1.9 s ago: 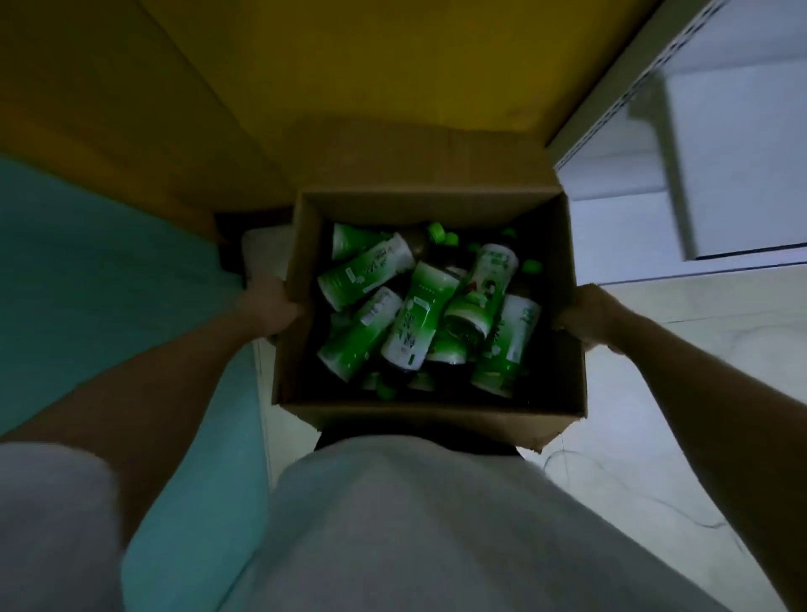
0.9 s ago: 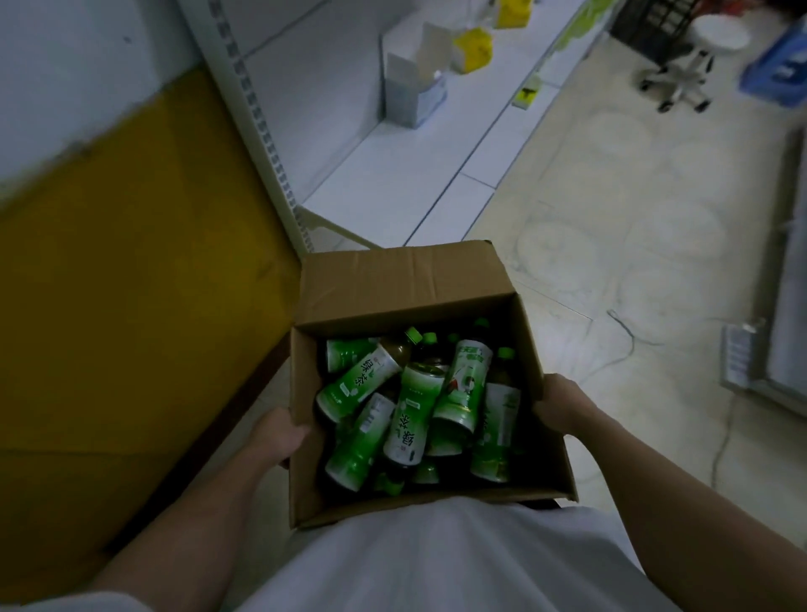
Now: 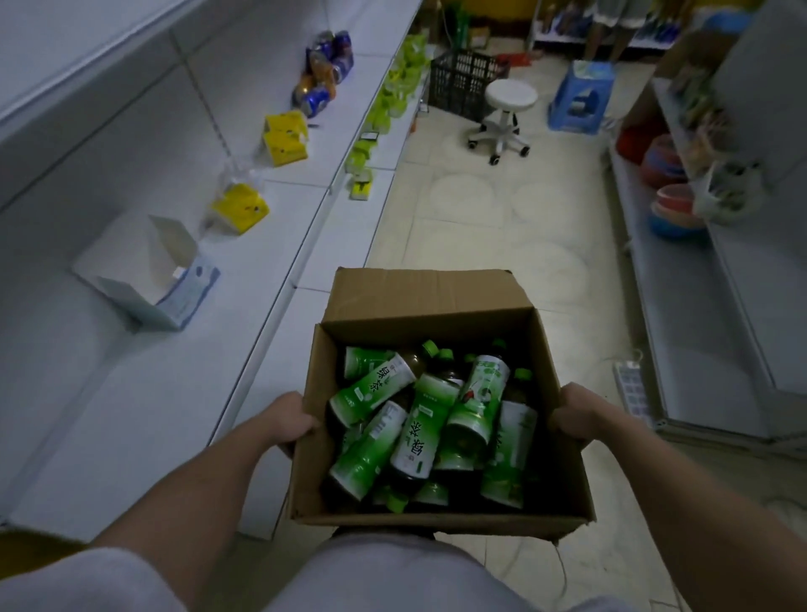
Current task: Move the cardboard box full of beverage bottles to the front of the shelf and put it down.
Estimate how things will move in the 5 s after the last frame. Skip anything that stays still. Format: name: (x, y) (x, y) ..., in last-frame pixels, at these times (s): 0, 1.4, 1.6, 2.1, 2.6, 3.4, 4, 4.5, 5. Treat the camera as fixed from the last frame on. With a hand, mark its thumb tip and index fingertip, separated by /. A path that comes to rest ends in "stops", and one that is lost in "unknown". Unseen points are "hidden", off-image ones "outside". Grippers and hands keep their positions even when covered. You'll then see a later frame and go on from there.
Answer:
open cardboard box: (436, 414) (487, 121) (484, 105) (484, 69) (485, 47) (481, 17) (469, 28) (458, 87) (442, 126)
left hand: (316, 425)/(313, 428) (426, 125)/(421, 133) (432, 104)/(429, 110) (432, 71)/(429, 78) (449, 45)/(452, 44) (458, 21)/(462, 15) (459, 33)/(461, 34) (457, 91)/(459, 96) (439, 135)/(440, 139)
right hand: (556, 421)/(553, 416) (551, 98)/(549, 103) (545, 88)/(545, 94) (537, 47)/(536, 54) (529, 31)/(528, 34) outside/(508, 2) (480, 4)/(481, 9) unknown

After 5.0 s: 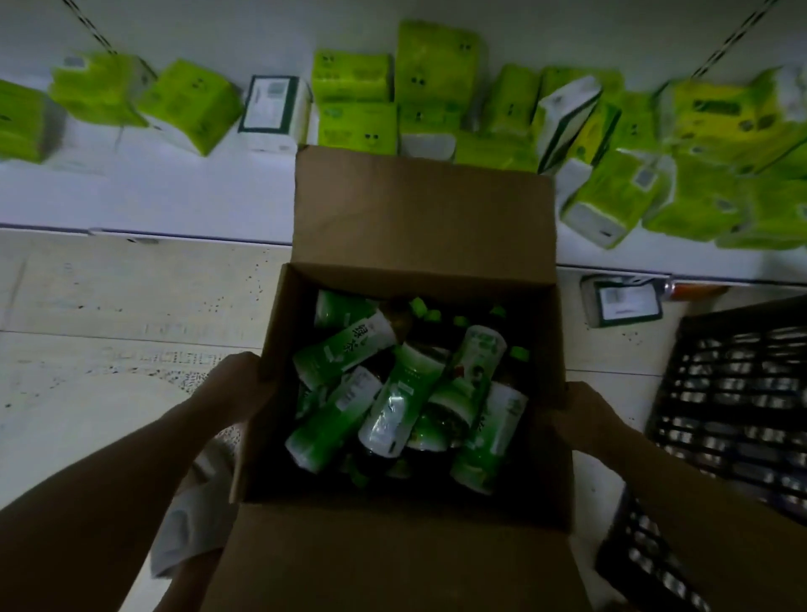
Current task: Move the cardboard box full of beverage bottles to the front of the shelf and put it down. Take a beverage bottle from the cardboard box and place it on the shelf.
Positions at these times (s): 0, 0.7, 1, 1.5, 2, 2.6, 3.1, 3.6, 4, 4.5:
open cardboard box: (410, 391) (414, 374) (407, 390) stops
green tea bottle: (400, 405) (400, 405) (400, 405) (400, 405) (400, 405) (400, 405) (400, 405) (406, 388) (402, 394) (341, 389)
green tea bottle: (470, 374) (470, 374) (470, 374) (470, 374) (470, 374) (470, 374) (470, 374) (477, 352) (463, 381) (442, 364)
left hand: (271, 384)/(264, 391) (256, 440)/(256, 421) (292, 398)/(292, 395) (324, 452)/(295, 392) (312, 484)/(295, 349) (319, 484)/(305, 413) (392, 438)/(371, 390) (416, 429)/(376, 379) (408, 448)/(373, 380) (352, 418)/(333, 364)
right hand: (547, 418)/(557, 434) (533, 465)/(533, 468) (448, 417)/(468, 449) (408, 449)/(426, 474) (559, 589)/(561, 543) (494, 505)/(514, 543) (468, 411)/(471, 403) (446, 367)/(457, 377) (451, 383)/(462, 392) (413, 399)/(435, 386)

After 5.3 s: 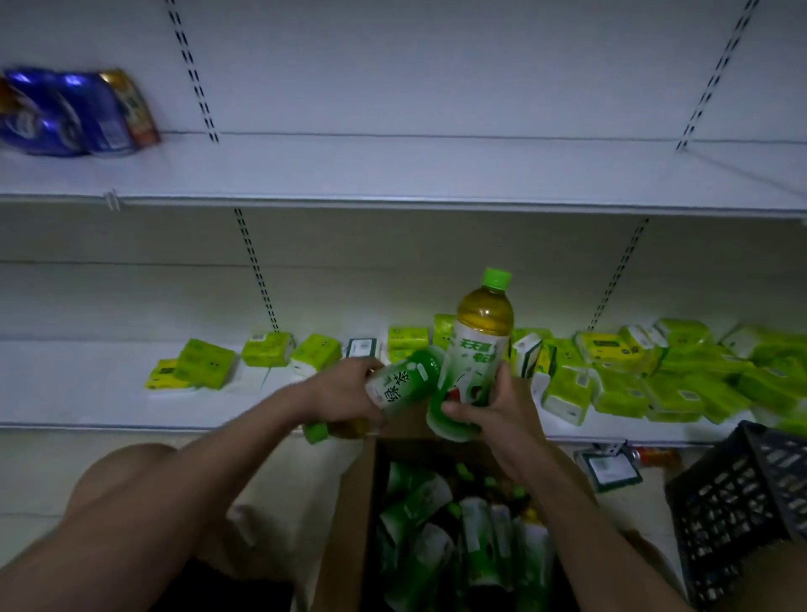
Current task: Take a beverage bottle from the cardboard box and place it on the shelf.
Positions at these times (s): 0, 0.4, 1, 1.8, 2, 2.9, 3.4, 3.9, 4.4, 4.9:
green tea bottle: (385, 391) (321, 191) (283, 96) (284, 93) (255, 91) (229, 79) (235, 78) (235, 77) (235, 94) (235, 94)
green tea bottle: (473, 356) (437, 170) (354, 96) (340, 92) (308, 89) (291, 79) (287, 77) (285, 77) (284, 94) (284, 94)
left hand: (381, 426)/(387, 383) (282, 214)/(331, 164) (270, 85)/(319, 85) (306, 148)/(282, 107) (276, 143)/(257, 111) (252, 124)/(232, 106) (254, 130)/(239, 101) (248, 116)/(219, 94) (241, 127)/(230, 127) (350, 410)/(349, 399)
right hand: (440, 411)/(467, 362) (396, 242)/(437, 183) (324, 141)/(359, 103) (311, 140)/(343, 99) (284, 137)/(311, 101) (269, 121)/(301, 100) (275, 126)/(301, 100) (274, 127)/(301, 108) (276, 134)/(291, 144) (382, 376)/(382, 386)

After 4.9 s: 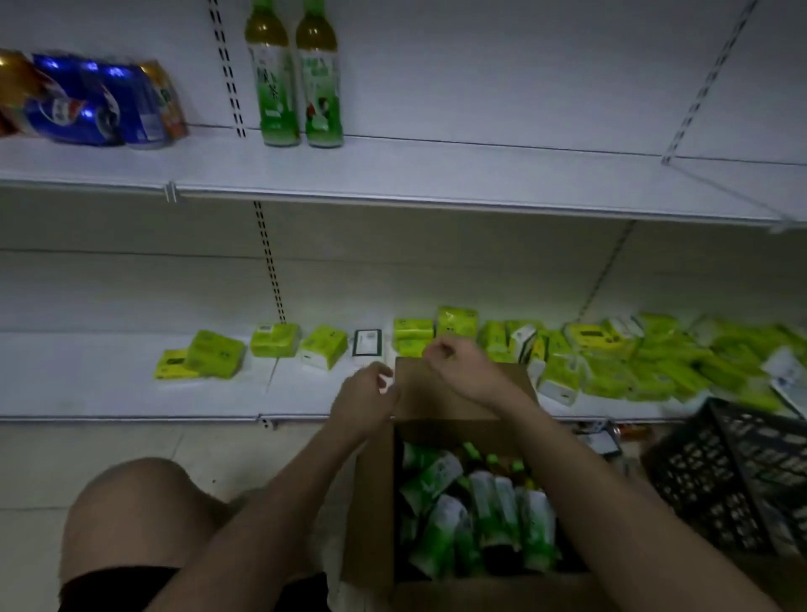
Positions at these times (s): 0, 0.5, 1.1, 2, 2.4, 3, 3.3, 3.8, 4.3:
open cardboard box: (473, 498) (463, 505) (375, 491) stops
green tea bottle: (439, 534) (439, 534) (439, 534) (343, 495) (321, 468) (309, 410) (289, 385) (246, 255) (247, 65)
green tea bottle: (487, 505) (487, 505) (487, 505) (385, 462) (374, 464) (370, 405) (363, 376) (363, 258) (358, 88)
left hand: (397, 388)/(392, 379) (387, 517)/(381, 508) (369, 503)/(362, 499) (353, 515)/(337, 504) (337, 492)/(333, 476) (331, 402)/(335, 407) (295, 360)/(329, 383) (281, 269)/(305, 278) (291, 95)/(285, 81)
right hand: (428, 357)/(427, 366) (458, 487)/(460, 497) (432, 503)/(432, 514) (371, 499)/(387, 507) (371, 477)/(370, 496) (360, 435)/(368, 418) (339, 419)/(365, 381) (367, 266)/(378, 261) (352, 96)/(370, 103)

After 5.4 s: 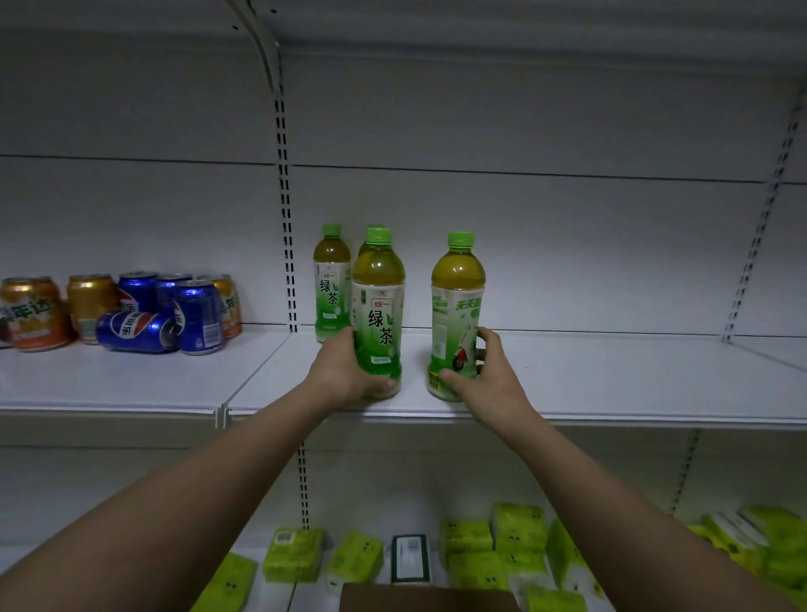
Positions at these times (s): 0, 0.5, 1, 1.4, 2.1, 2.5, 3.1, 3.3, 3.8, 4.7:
green tea bottle: (377, 314) (399, 302) (406, 288) stops
green tea bottle: (455, 317) (460, 307) (451, 292) (444, 287) (443, 287) (444, 301) stops
left hand: (401, 387)/(373, 339) (415, 362)/(391, 326) (422, 341)/(396, 313) (418, 337)/(388, 312) (416, 337)/(387, 312) (421, 355)/(398, 348) (444, 501)/(433, 498) outside outside outside
right hand: (439, 370)/(465, 326) (446, 355)/(465, 328) (435, 332)/(458, 320) (435, 335)/(452, 311) (432, 337)/(451, 317) (441, 356)/(449, 348) (470, 466)/(475, 476) outside outside outside

